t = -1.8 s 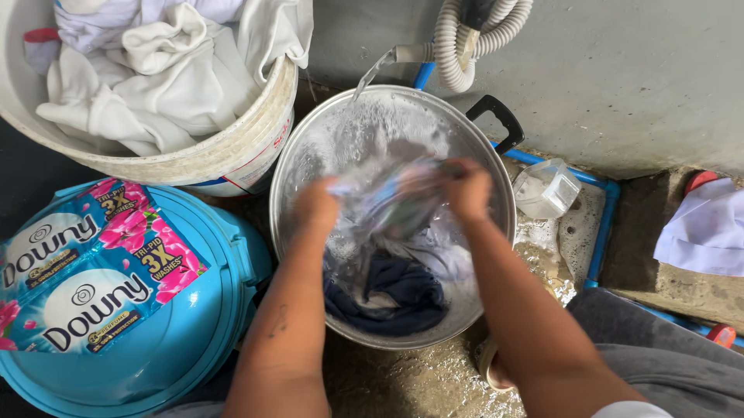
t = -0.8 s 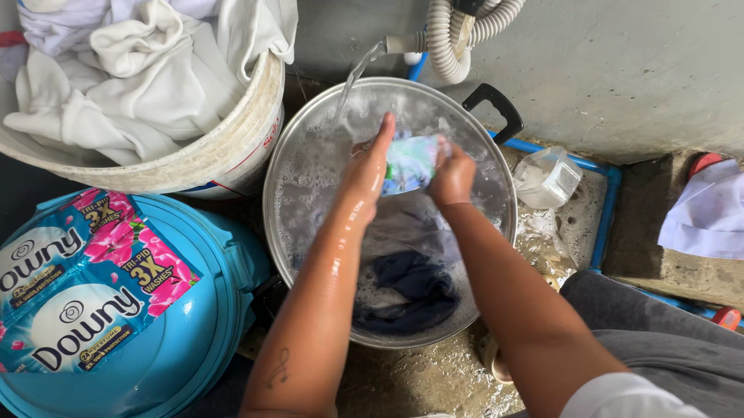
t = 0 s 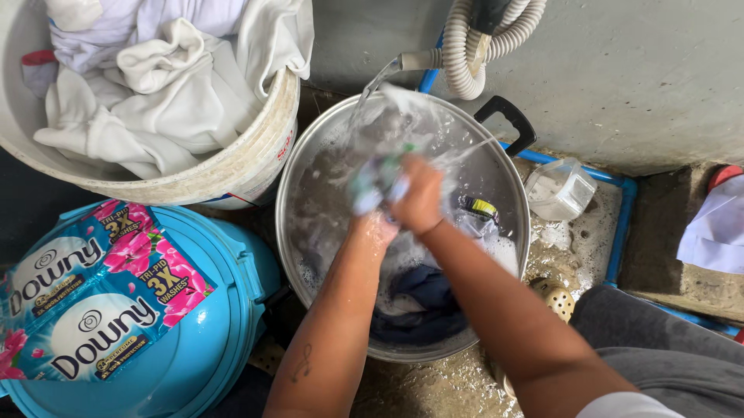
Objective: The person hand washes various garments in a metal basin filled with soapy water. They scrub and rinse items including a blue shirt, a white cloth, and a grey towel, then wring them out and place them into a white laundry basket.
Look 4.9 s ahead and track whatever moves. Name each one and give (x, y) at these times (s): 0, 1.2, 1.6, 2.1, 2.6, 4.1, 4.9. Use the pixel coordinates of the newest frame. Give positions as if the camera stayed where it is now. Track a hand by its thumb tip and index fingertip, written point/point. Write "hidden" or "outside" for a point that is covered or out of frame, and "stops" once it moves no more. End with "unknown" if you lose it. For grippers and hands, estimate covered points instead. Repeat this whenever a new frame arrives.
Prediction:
pastel garment with green trim: (380, 180) (410, 183) (377, 206) (404, 134) (439, 155) outside (130, 35)
lavender garment with dark stitching: (474, 228) (474, 228) (474, 228) (474, 228) (474, 228) (474, 228) (352, 212)
left hand: (374, 159)/(396, 159) (385, 138)/(395, 165) (370, 225)/(348, 204) (372, 172)/(363, 147) (424, 227)/(399, 160) outside (327, 181)/(363, 171)
right hand: (380, 179)/(398, 160) (432, 163)/(439, 155) (434, 208)/(441, 198) (504, 131)/(444, 120) (507, 124)/(490, 129) (399, 174)/(413, 148) (307, 274)/(324, 248)

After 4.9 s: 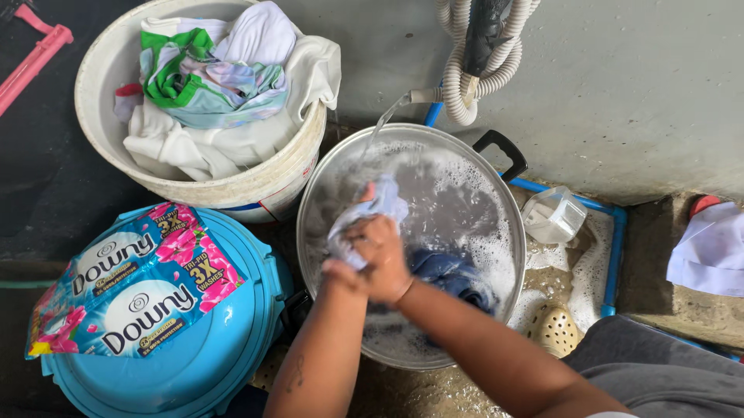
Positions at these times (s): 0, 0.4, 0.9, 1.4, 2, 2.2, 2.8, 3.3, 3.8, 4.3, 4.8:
lavender garment with dark stitching: (367, 217) (414, 206) (361, 214) (415, 208) (382, 204) (391, 178) (446, 186) (424, 176) (464, 272) (301, 71) (215, 121)
left hand: (347, 193)/(376, 187) (390, 177)/(377, 176) (340, 208)/(353, 193) (409, 186)/(386, 179) (384, 237)/(353, 188) (350, 186)/(345, 170) (407, 211)/(416, 190) (443, 191)/(422, 151) (476, 308)/(478, 307) (353, 171)/(277, 160) (369, 275)/(366, 255)
right hand: (329, 264)/(345, 243) (469, 187)/(495, 172) (315, 280)/(328, 254) (441, 219)/(450, 203) (411, 192)/(405, 177) (459, 152)/(456, 160) (465, 165)/(463, 152) (453, 153)/(423, 145) (405, 259)/(413, 255) (355, 22)/outside (405, 240)/(422, 197)

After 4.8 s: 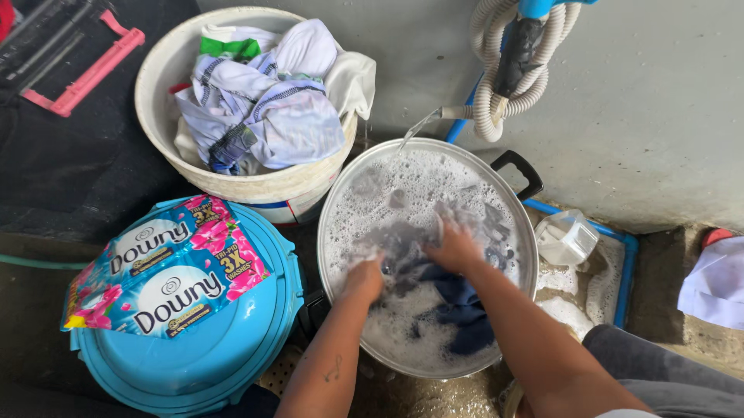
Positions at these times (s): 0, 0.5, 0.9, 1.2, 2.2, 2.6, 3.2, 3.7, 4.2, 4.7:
dark blue garment with white band: (451, 290) (433, 244) (407, 258) (412, 248) (407, 246) (373, 245) (414, 235) (411, 240) (409, 225) (428, 206)
left hand: (383, 277)/(381, 258) (397, 217)/(379, 188) (370, 214)/(379, 202) (410, 208)/(408, 209) (390, 199)/(375, 186) (369, 227)/(379, 214) (393, 201)/(385, 200) (381, 210)/(370, 201) (418, 203)/(418, 190) (433, 204)/(415, 194)
right hand: (420, 246)/(439, 205) (476, 200)/(492, 187) (352, 269)/(368, 238) (394, 202)/(401, 197) (477, 199)/(495, 202) (337, 287)/(358, 274) (468, 195)/(473, 167) (406, 239)/(413, 234) (418, 175)/(429, 169) (436, 182)/(439, 164)

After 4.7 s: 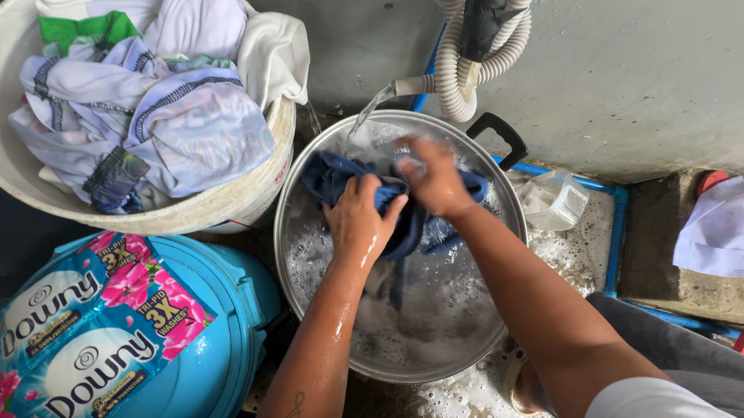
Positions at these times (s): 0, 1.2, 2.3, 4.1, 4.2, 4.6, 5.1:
dark blue garment with white band: (393, 207) (395, 280) (401, 266) hidden hidden (440, 259) (390, 230)
left hand: (400, 201)/(376, 189) (358, 261)/(344, 255) (359, 232)/(355, 231) unknown
right hand: (401, 170)/(403, 146) (427, 257)/(433, 250) (433, 247)/(433, 239) unknown

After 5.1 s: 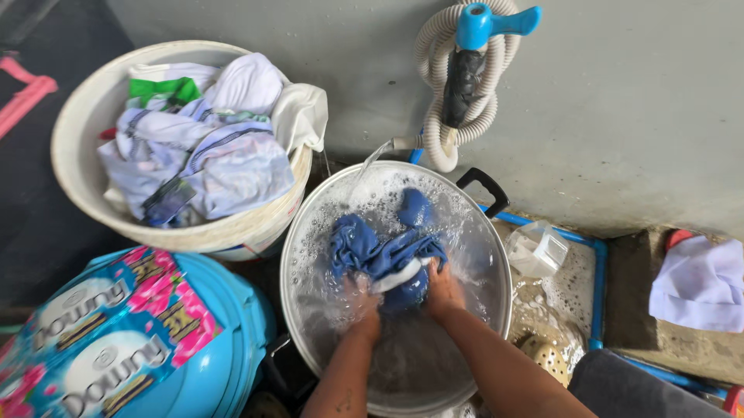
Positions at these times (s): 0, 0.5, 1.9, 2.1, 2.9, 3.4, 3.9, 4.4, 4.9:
dark blue garment with white band: (389, 255) (387, 209) (577, 258) (437, 283) (413, 264) (403, 284) (423, 203) (497, 185) (427, 207)
left hand: (382, 293)/(366, 270) (361, 258)/(352, 244) outside (549, 29)/(569, 3) (394, 325)/(388, 247) (387, 320)/(357, 260) (429, 293)/(343, 223) (362, 145)/(350, 123) (377, 162)/(397, 139)
right hand: (423, 301)/(435, 254) (414, 248)/(424, 208) unknown

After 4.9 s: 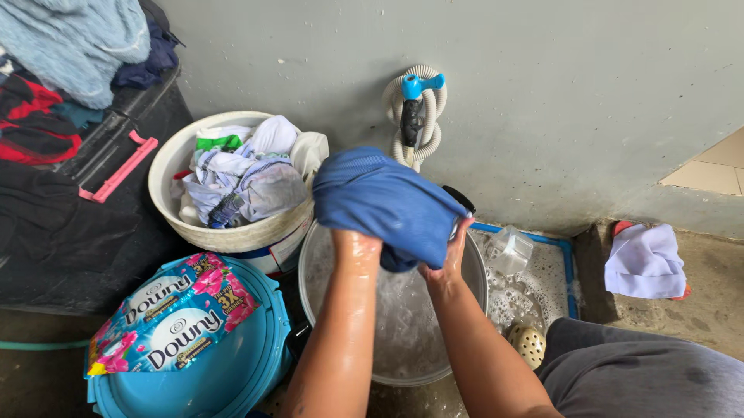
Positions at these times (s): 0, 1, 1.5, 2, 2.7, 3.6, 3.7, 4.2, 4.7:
dark blue garment with white band: (389, 209) (399, 248) (439, 240) (422, 261) (387, 240) (389, 223) (399, 224) (400, 234) (391, 271)
left hand: (350, 180)/(362, 165) (351, 229)/(346, 218) (458, 299)/(465, 292) (435, 332)/(455, 297) (333, 264)/(391, 253) (372, 221)/(355, 219) (391, 225)/(378, 217) (414, 268)/(407, 261) (419, 325)/(418, 322)
right hand: (476, 216)/(434, 201) (444, 212)/(431, 211) (431, 203)/(419, 204) (439, 216)/(438, 215) (409, 224)/(410, 224) (421, 194)/(409, 197) (417, 188)/(404, 192) (389, 205)/(380, 208) (381, 249)/(377, 245)

